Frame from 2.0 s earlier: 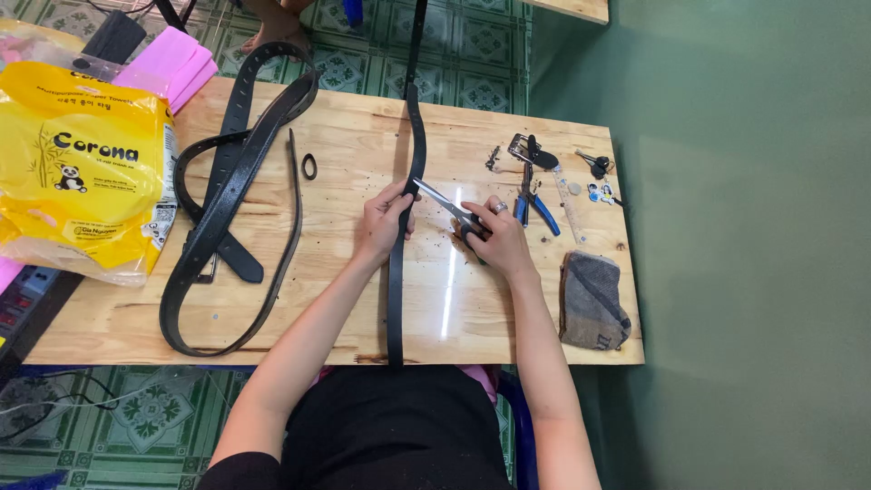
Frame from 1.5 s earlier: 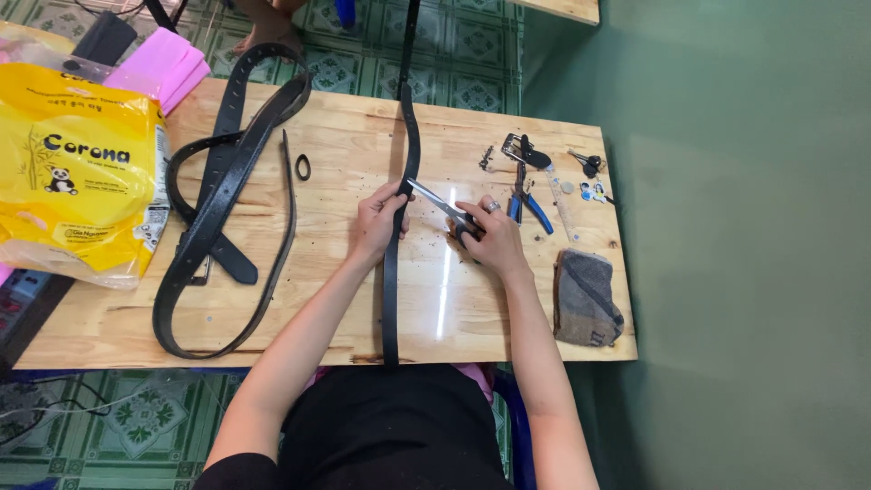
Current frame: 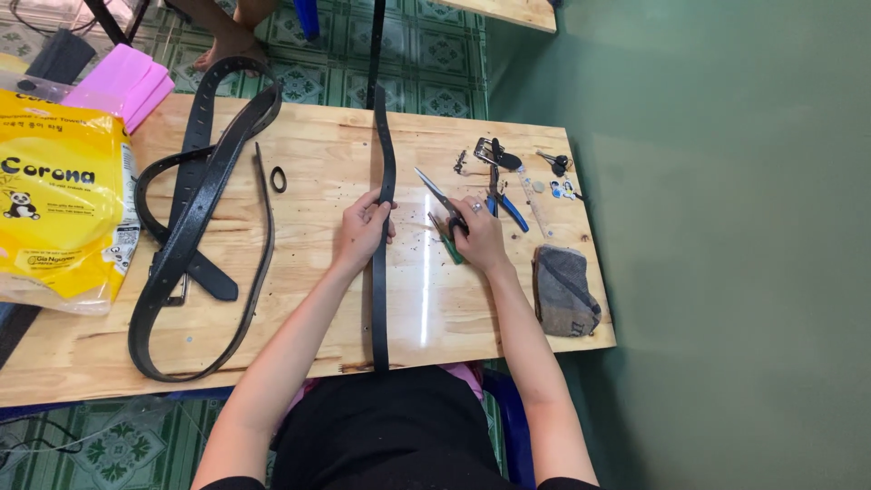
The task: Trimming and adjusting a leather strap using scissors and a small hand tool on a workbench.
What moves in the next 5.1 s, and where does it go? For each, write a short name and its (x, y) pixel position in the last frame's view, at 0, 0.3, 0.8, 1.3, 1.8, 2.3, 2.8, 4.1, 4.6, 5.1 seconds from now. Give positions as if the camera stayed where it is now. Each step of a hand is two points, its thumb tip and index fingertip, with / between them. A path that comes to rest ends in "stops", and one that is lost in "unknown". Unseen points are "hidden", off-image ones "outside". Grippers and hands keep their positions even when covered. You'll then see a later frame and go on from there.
black-handled scissors: (445, 204) (452, 197) (435, 218) (433, 219) (433, 219) (433, 219) (433, 219) (447, 203) (445, 208) (440, 211)
right hand: (452, 223)/(446, 204) (459, 218)/(460, 192) (450, 224)/(444, 214) (468, 211)/(474, 206) (497, 487)/(480, 455) outside (462, 231)/(489, 242) (450, 220)/(457, 216) (453, 219)/(459, 217) (450, 226)/(462, 225)

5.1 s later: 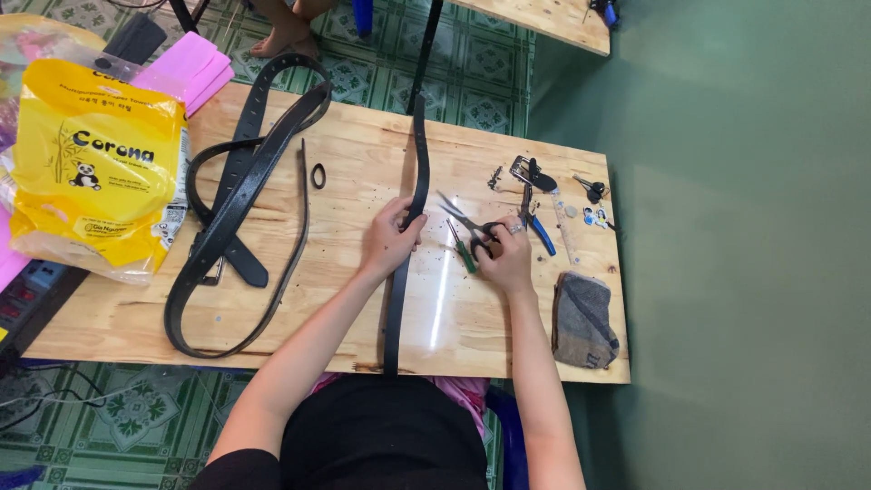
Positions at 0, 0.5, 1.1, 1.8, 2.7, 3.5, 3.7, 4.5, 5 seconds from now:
right hand: (477, 241)/(489, 241) (471, 245)/(485, 243) (470, 248)/(482, 243) stops

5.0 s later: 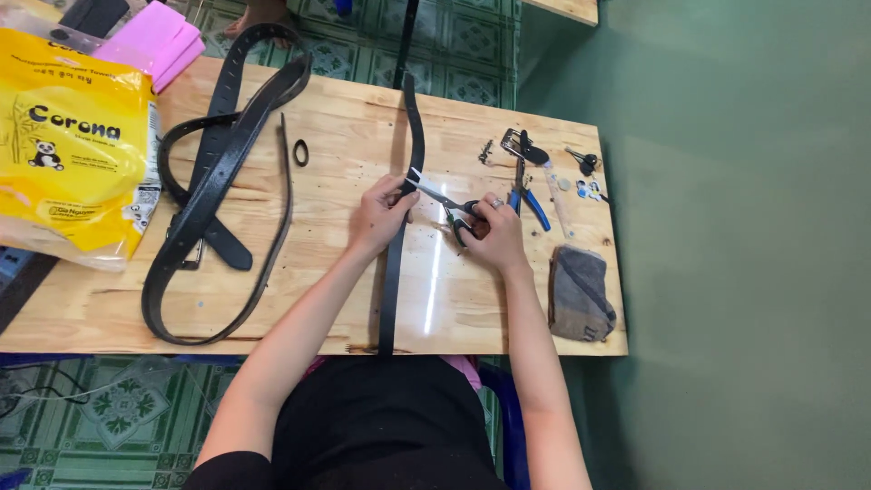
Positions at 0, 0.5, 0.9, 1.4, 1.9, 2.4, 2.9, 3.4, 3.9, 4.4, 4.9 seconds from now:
black-handled scissors: (448, 206) (451, 202) (462, 192) (458, 199) (459, 201) (461, 199) (448, 203) (461, 200) (447, 203) (448, 202) (454, 198)

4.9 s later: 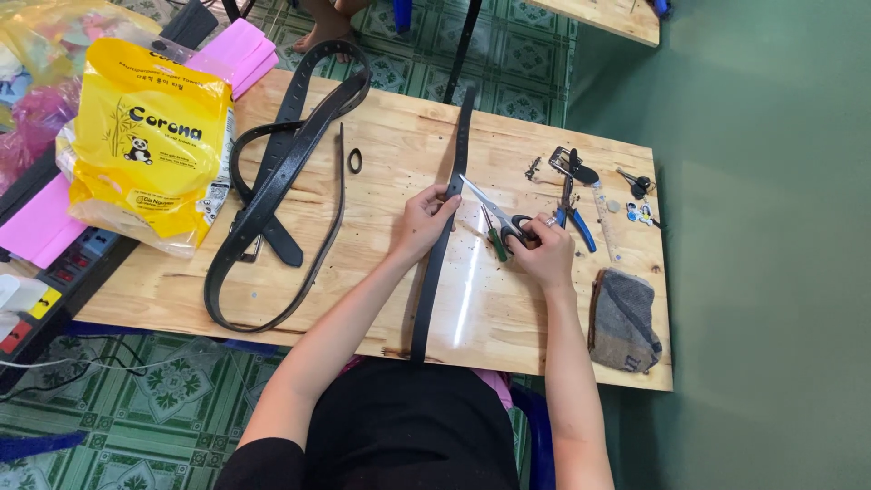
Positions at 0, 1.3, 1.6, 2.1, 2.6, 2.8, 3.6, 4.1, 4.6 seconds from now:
black-handled scissors: (497, 212) (499, 208) (500, 207) (508, 205) (499, 218) (505, 212) (495, 219) (494, 223) (519, 208)
right hand: (510, 235)/(524, 238) (514, 237)/(526, 236) (514, 237)/(526, 236) (515, 235)/(529, 234) (512, 240)/(525, 236) (516, 236)/(530, 236) (516, 242)/(525, 238) (516, 243)/(525, 238) (528, 234)/(538, 233)

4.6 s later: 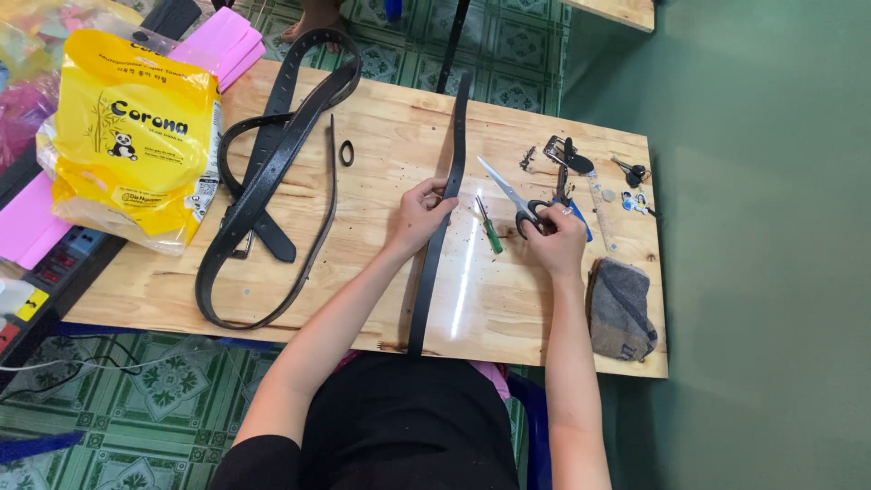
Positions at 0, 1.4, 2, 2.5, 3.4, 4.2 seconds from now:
black-handled scissors: (516, 199) (499, 206) (515, 198) (507, 206) (507, 210) (536, 193)
right hand: (525, 225)/(535, 224) (513, 231)/(526, 227) (526, 227)/(540, 224) (523, 232)/(539, 223) (525, 231)/(538, 220) (546, 217)/(556, 212)

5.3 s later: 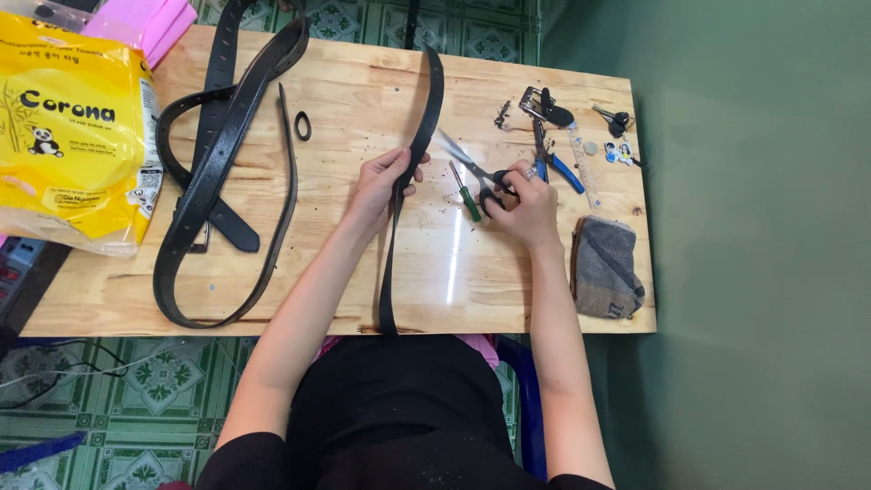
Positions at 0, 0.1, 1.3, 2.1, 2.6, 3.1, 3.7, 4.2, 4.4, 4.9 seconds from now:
black-handled scissors: (478, 173) (474, 173) (498, 161) (474, 174) (471, 172) (462, 175) (454, 172) (452, 168) (449, 168) (460, 174)
left hand: (412, 147)/(422, 147) (412, 148)/(422, 147) (413, 151)/(421, 147) (409, 150)/(414, 143) (411, 155)/(412, 143) (410, 160)/(409, 143) (406, 160)/(405, 143) (401, 154)/(399, 141) (401, 153)/(399, 142) (409, 153)/(409, 147)
right hand: (487, 196)/(504, 192) (485, 198)/(501, 192) (503, 190)/(518, 185) (485, 196)/(505, 186) (484, 197)/(503, 183) (476, 201)/(495, 188) (467, 200)/(485, 185) (465, 202)/(484, 174) (478, 199)/(480, 175) (480, 182)/(496, 174)

